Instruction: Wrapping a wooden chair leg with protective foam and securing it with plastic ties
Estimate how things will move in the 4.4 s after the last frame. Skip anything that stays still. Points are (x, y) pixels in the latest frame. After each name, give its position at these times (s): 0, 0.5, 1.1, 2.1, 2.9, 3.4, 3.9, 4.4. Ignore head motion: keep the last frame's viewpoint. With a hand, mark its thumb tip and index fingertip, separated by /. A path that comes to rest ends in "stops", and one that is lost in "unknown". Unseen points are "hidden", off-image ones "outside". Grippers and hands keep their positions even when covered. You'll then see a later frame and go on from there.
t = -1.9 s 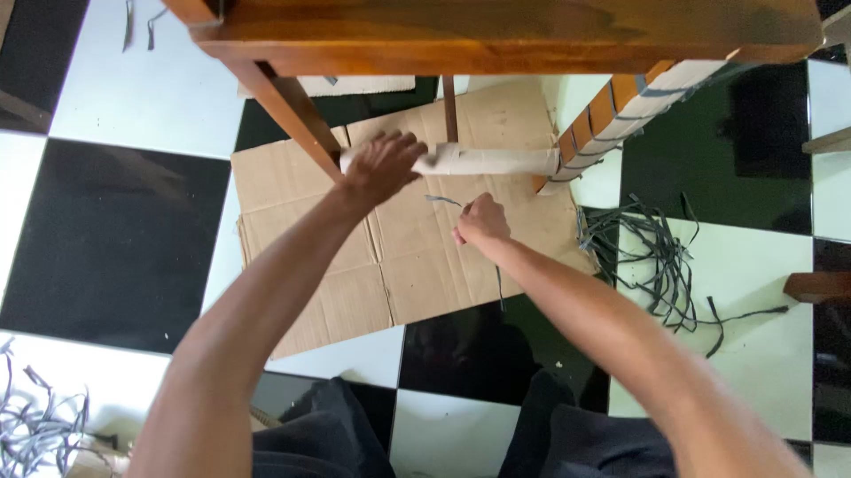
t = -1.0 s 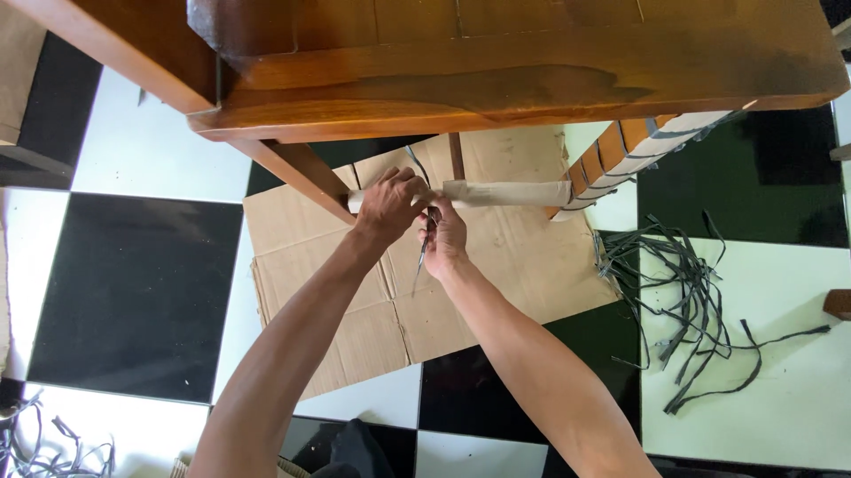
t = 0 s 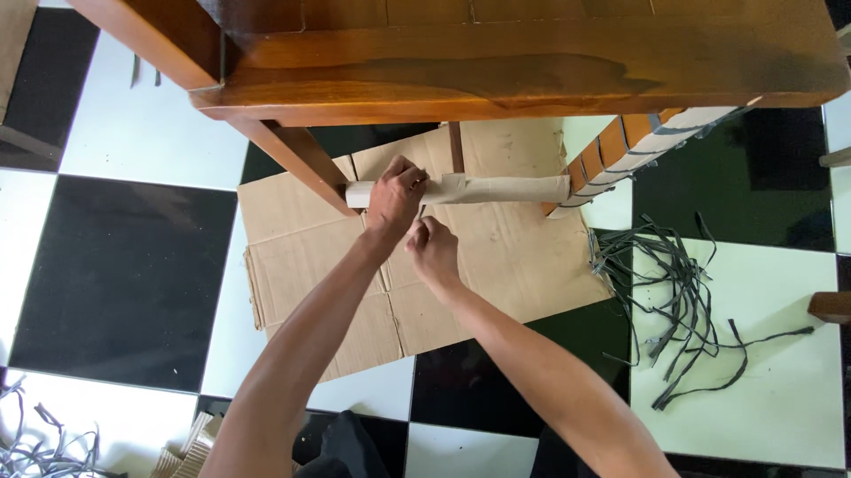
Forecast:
dark grey plastic tie: (422, 211) (426, 190) (427, 185) (430, 174) (430, 173) (428, 178) (427, 183) (431, 188)
right hand: (413, 226)/(412, 240) (435, 175)/(438, 184) (427, 159)/(427, 162) (451, 147)/(447, 144) (443, 203)/(436, 206) (424, 192)/(434, 180) (434, 178)/(432, 181) (432, 175)/(438, 181)

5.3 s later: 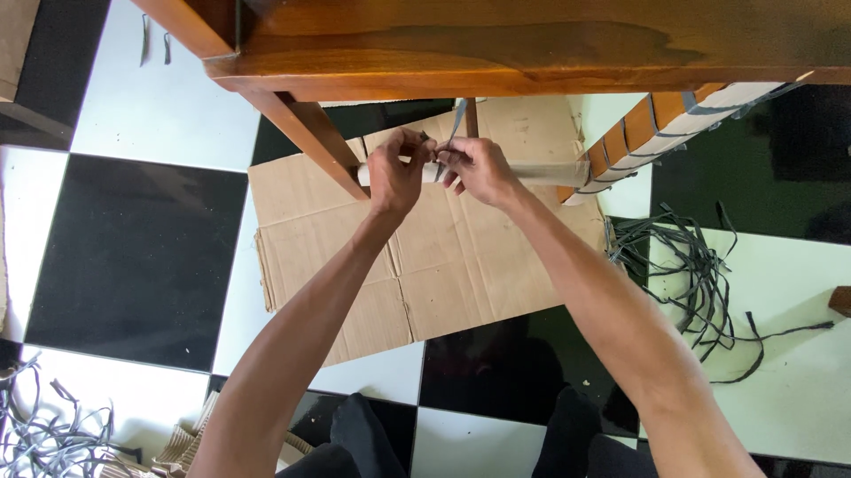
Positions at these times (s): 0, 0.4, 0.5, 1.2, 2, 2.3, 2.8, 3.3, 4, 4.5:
dark grey plastic tie: (440, 151) (442, 157) (442, 157) (445, 165) (442, 159) (438, 167) (442, 168) (440, 169) (434, 165) (437, 156)
left hand: (434, 141)/(425, 146) (425, 134)/(420, 134) (424, 141)/(414, 137) (441, 172)/(437, 172) (437, 169)/(429, 168) (425, 198)/(424, 201) (429, 201)/(425, 206) (432, 204)/(429, 208) (423, 178)/(421, 182) (433, 152)/(432, 153)
right hand: (442, 156)/(434, 155) (439, 155)/(437, 160) (439, 153)/(438, 161) (447, 164)/(453, 161) (443, 149)/(449, 149) (457, 139)/(460, 138) (456, 147)/(460, 152) (440, 150)/(445, 151) (433, 161)/(436, 157) (435, 168)/(441, 174)

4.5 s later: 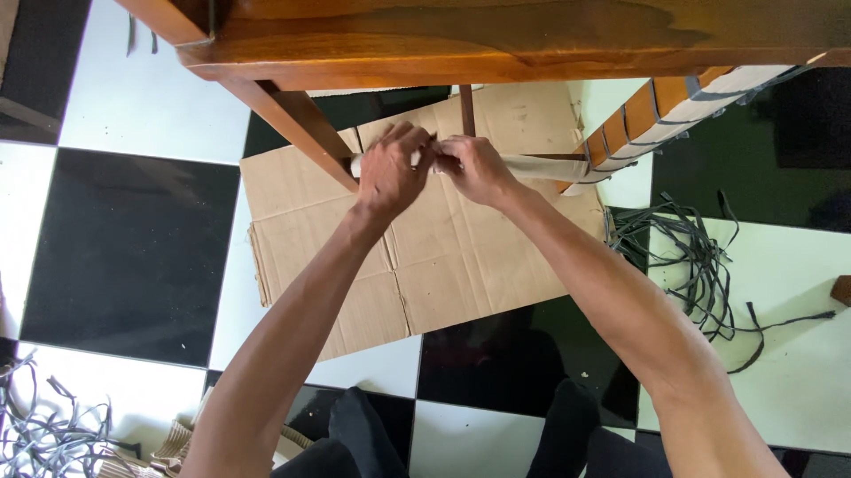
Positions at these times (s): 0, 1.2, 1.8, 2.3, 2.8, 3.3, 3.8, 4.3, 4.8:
left hand: (430, 147)/(429, 148) (430, 155)/(437, 149) (425, 161)/(421, 156) (413, 172)/(411, 163) (413, 173)/(415, 143) (464, 194)/(490, 159) (478, 183)/(500, 147) (489, 171)/(489, 154) (495, 163)/(492, 149)
right hand: (432, 163)/(439, 170) (439, 148)/(446, 154) (445, 146)/(454, 147) (454, 144)/(459, 139) (517, 164)/(524, 153) (526, 161)/(530, 158) (606, 232)/(604, 226) (637, 229)/(641, 225) (630, 237)/(642, 239)

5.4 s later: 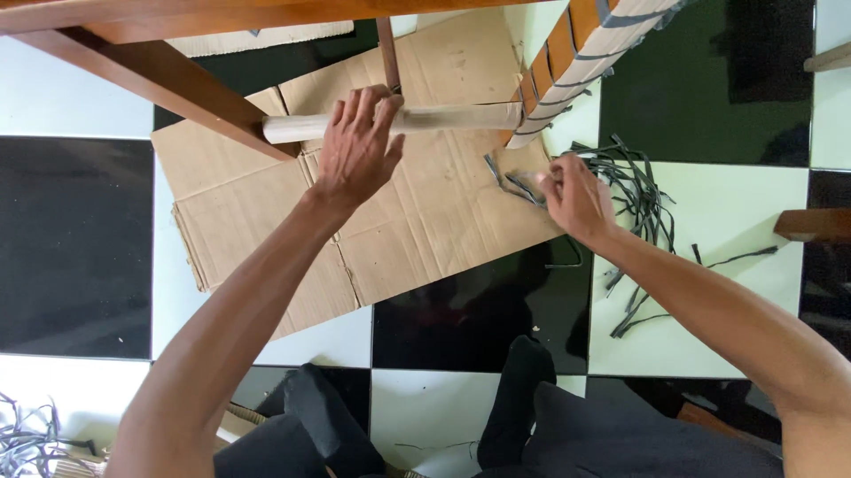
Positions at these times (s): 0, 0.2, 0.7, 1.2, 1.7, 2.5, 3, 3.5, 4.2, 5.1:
dark grey plastic tie: (543, 197) (520, 191) (368, 167) (327, 165) (320, 134) (308, 118) (311, 119) (319, 119) (333, 129) (303, 128)
left hand: (399, 129)/(397, 96) (317, 97)/(337, 71) (325, 135)/(324, 116) (316, 123)/(307, 98) (298, 75)/(297, 85) (314, 160)/(309, 151) (322, 157)/(310, 146) (316, 151)/(309, 146) (321, 148)/(314, 144) (288, 129)/(280, 127)
right hand: (545, 179)/(557, 170) (524, 179)/(527, 180) (367, 167)/(367, 168) (329, 137)/(326, 139) (327, 142)/(322, 149) (296, 82)/(308, 83) (314, 155)/(322, 147) (343, 139)/(334, 85) (353, 144)/(350, 132) (325, 160)/(318, 162)

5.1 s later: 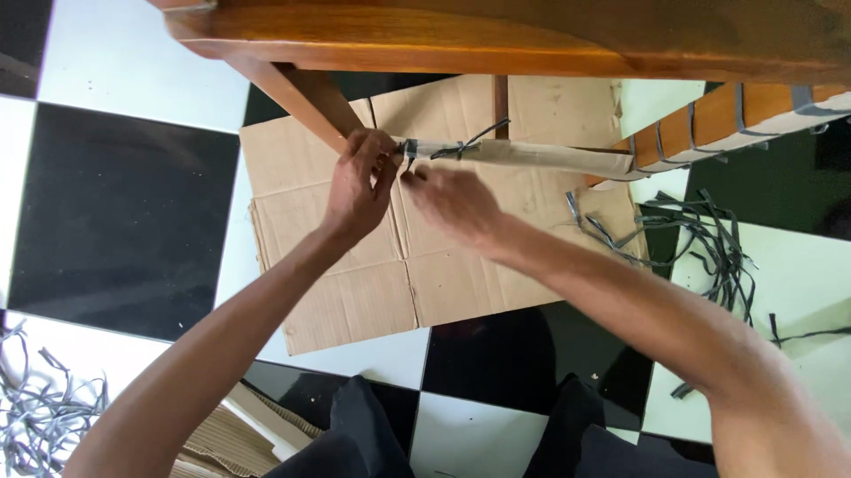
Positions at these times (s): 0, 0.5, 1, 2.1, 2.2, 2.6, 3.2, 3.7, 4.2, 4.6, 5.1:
left hand: (402, 154)/(395, 150) (402, 144)/(400, 146) (402, 142)/(395, 133) (415, 150)/(412, 161) (406, 143)/(415, 158) (404, 148)/(408, 159) (407, 182)/(405, 182) (406, 171)/(398, 183) (397, 140)/(404, 134) (415, 145)/(415, 142) (412, 148)/(409, 143)
right hand: (419, 183)/(411, 184) (407, 141)/(414, 150) (402, 131)/(412, 139) (426, 137)/(424, 139) (419, 145)/(422, 145) (420, 141)/(429, 142) (422, 110)/(426, 115) (416, 174)/(415, 163) (420, 161)/(423, 155) (417, 158)/(426, 154) (419, 142)/(420, 137)

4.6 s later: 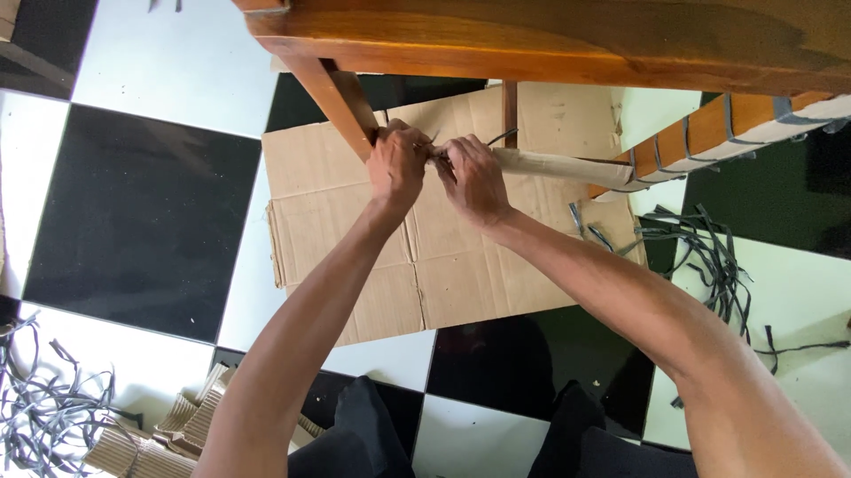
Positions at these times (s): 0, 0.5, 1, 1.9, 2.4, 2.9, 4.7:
dark grey plastic tie: (432, 151) (430, 147) (430, 146) (433, 146) (434, 150) (429, 151) (454, 160)
right hand: (430, 161)/(439, 157) (432, 146)/(433, 142) (430, 143)/(434, 134) (444, 146)/(443, 158) (439, 140)/(447, 160) (436, 138)/(435, 139) (608, 256)/(614, 261)

